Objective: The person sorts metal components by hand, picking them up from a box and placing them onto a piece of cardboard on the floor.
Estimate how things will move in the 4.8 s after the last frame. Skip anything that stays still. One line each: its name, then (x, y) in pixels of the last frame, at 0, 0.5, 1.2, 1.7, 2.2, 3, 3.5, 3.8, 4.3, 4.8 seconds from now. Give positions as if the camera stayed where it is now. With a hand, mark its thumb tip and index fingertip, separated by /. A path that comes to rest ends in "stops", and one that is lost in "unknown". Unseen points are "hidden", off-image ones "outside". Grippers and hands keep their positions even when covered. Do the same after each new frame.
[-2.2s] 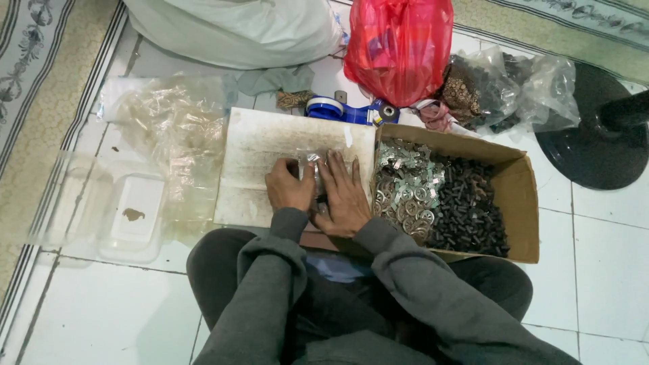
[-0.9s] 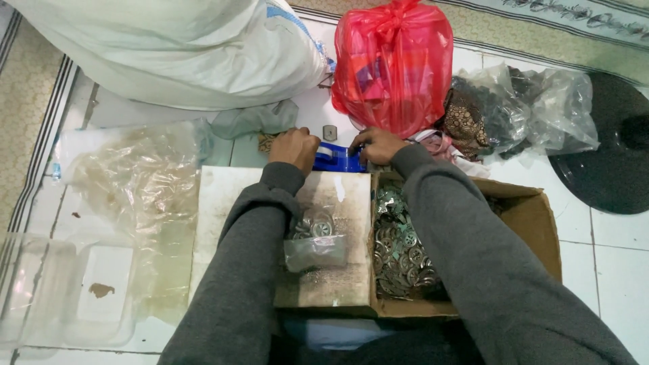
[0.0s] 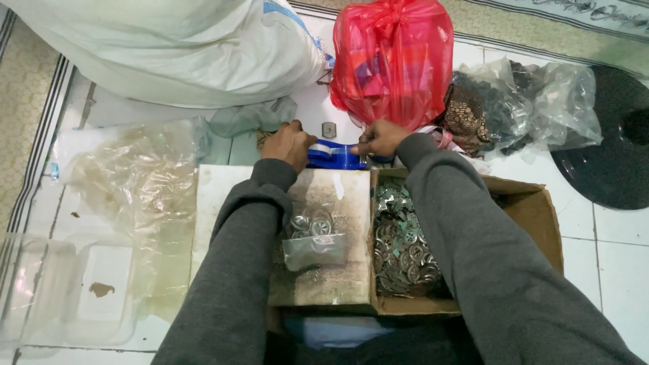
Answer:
strip of clear adhesive tape: (337, 151) (346, 153) (362, 154) (364, 155) (369, 156) (366, 165) (345, 200) (353, 216) (349, 218) (331, 219)
left hand: (304, 156)/(315, 145) (323, 153)/(315, 147) (362, 175)/(352, 160) (369, 178)/(355, 160) (368, 179)/(356, 159) (365, 161)/(344, 130) (340, 200)/(331, 168) (354, 226)/(351, 189) (354, 214)/(337, 169) (313, 218)/(288, 196)
right hand: (357, 152)/(365, 154) (365, 160)/(371, 161) (370, 161)/(378, 162) (369, 160)/(379, 163) (371, 165)/(380, 166) (375, 185)/(367, 164) (355, 226)/(347, 204) (349, 227)/(345, 207) (377, 242)/(347, 209) (351, 215)/(350, 213)

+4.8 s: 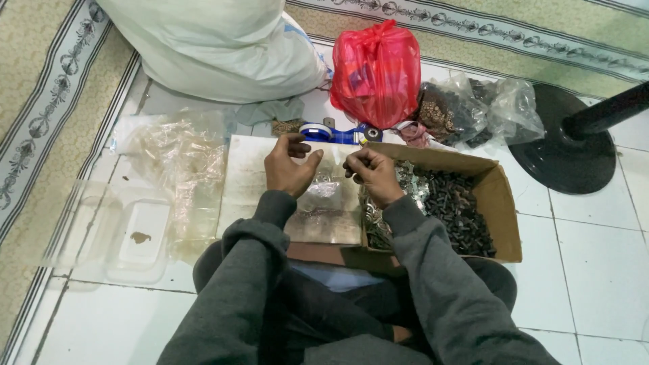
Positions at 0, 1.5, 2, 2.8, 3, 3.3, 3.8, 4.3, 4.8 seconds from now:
strip of clear adhesive tape: (334, 159) (316, 179) (316, 184) (316, 185) (316, 186) (316, 187) (316, 181) stops
left hand: (321, 153)/(303, 139) (299, 179)/(297, 177) (301, 201)/(294, 188) (297, 210)/(293, 189) (295, 207)/(291, 191) (305, 198)/(294, 184) (300, 182)/(296, 181) stops
right hand: (348, 158)/(347, 159) (330, 177)/(344, 168) (333, 196)/(344, 175) (337, 198)/(345, 176) (337, 197)/(346, 175) (336, 198)/(346, 173) (331, 182)/(346, 167) (331, 179)/(345, 165) (320, 184)/(324, 179)

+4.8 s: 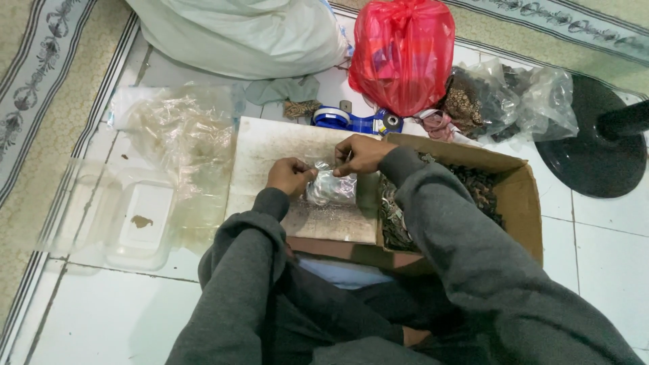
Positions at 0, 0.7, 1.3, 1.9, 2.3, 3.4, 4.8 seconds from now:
small clear plastic bag of metal discs: (332, 185) (332, 186) (334, 184) (334, 183) (336, 183) (332, 183) (276, 156)
left hand: (313, 171)/(308, 171) (317, 172)/(311, 172) (335, 178)/(308, 154) (335, 180)/(320, 152) (340, 201)/(310, 139) (320, 213)/(314, 150) (276, 180)/(264, 155)
right hand: (335, 176)/(339, 170) (332, 174)/(338, 165) (333, 163)/(340, 161) (336, 165)/(341, 156) (349, 140)/(351, 144) (332, 201)/(339, 177) (299, 140)/(293, 131)

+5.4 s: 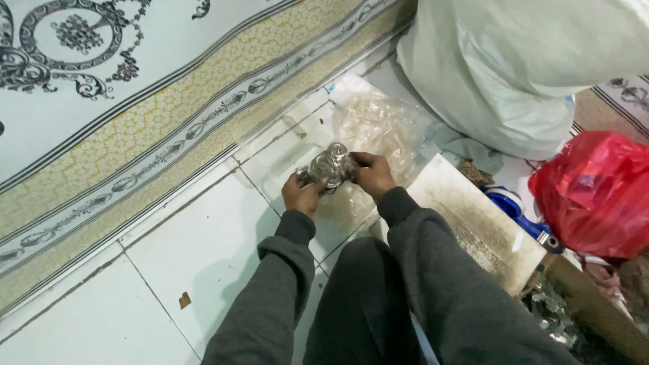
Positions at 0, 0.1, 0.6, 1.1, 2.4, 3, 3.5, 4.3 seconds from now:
small clear plastic bag of metal discs: (332, 166) (324, 163) (312, 166) (320, 160) stops
handful of round spoked metal discs: hidden hidden hidden hidden hidden hidden (506, 326) (530, 331)
left hand: (325, 176)/(307, 169) (322, 174)/(303, 169) (312, 174)/(293, 169) (316, 172)/(296, 171) (503, 320)/(506, 317) (491, 313)/(483, 310) (506, 308)/(494, 308) (530, 309)/(537, 302)
right hand: (346, 166)/(349, 153) (345, 168)/(345, 152) (334, 184)/(326, 165) (336, 184)/(330, 169) (527, 346)/(531, 330) (494, 350)/(506, 320) (525, 336)/(524, 333) (557, 334)/(552, 323)

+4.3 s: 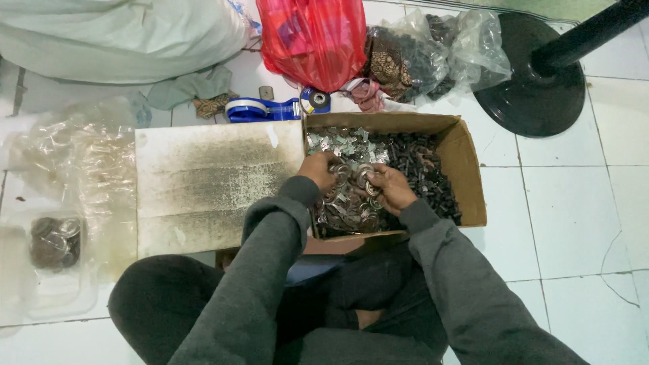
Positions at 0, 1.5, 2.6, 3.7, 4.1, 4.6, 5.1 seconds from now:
handful of round spoked metal discs: (367, 178) (228, 184) stops
handful of round spoked metal discs: hidden hidden (373, 182) (371, 180) (360, 182) stops
left hand: (335, 174)/(339, 163) (206, 183)/(185, 160) (329, 189)/(325, 193) stops
right hand: (365, 172)/(362, 166) (239, 205)/(221, 164) (374, 186)/(373, 184) (366, 184)/(373, 172) (351, 184)/(354, 172) (358, 181)/(357, 177) (356, 177)/(360, 177)

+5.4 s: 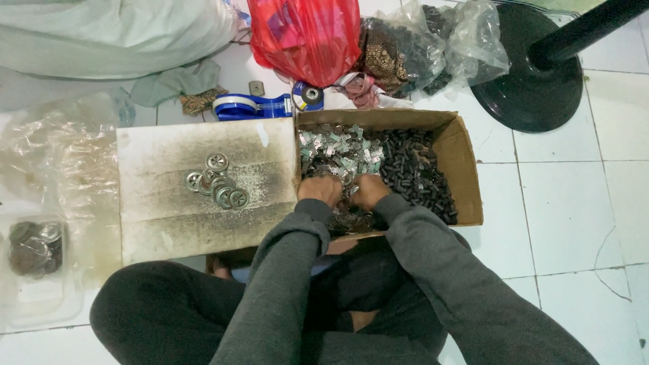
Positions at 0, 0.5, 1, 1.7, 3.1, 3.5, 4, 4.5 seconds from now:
handful of round spoked metal discs: (352, 190) (373, 186) (302, 170) (245, 167) (218, 166) stops
left hand: (326, 193)/(325, 198) (339, 175)/(336, 171) (269, 169)/(270, 163) (196, 183)/(193, 175) (326, 175)/(321, 172) (326, 176)/(320, 170) (328, 179)/(319, 174) (334, 184)/(323, 176)
right hand: (351, 196)/(351, 187) (367, 183)/(363, 173) (286, 172)/(281, 162) (253, 189)/(225, 155) (359, 167)/(362, 164) (340, 163)/(340, 159) (337, 169)/(340, 165) (340, 164)/(340, 159)

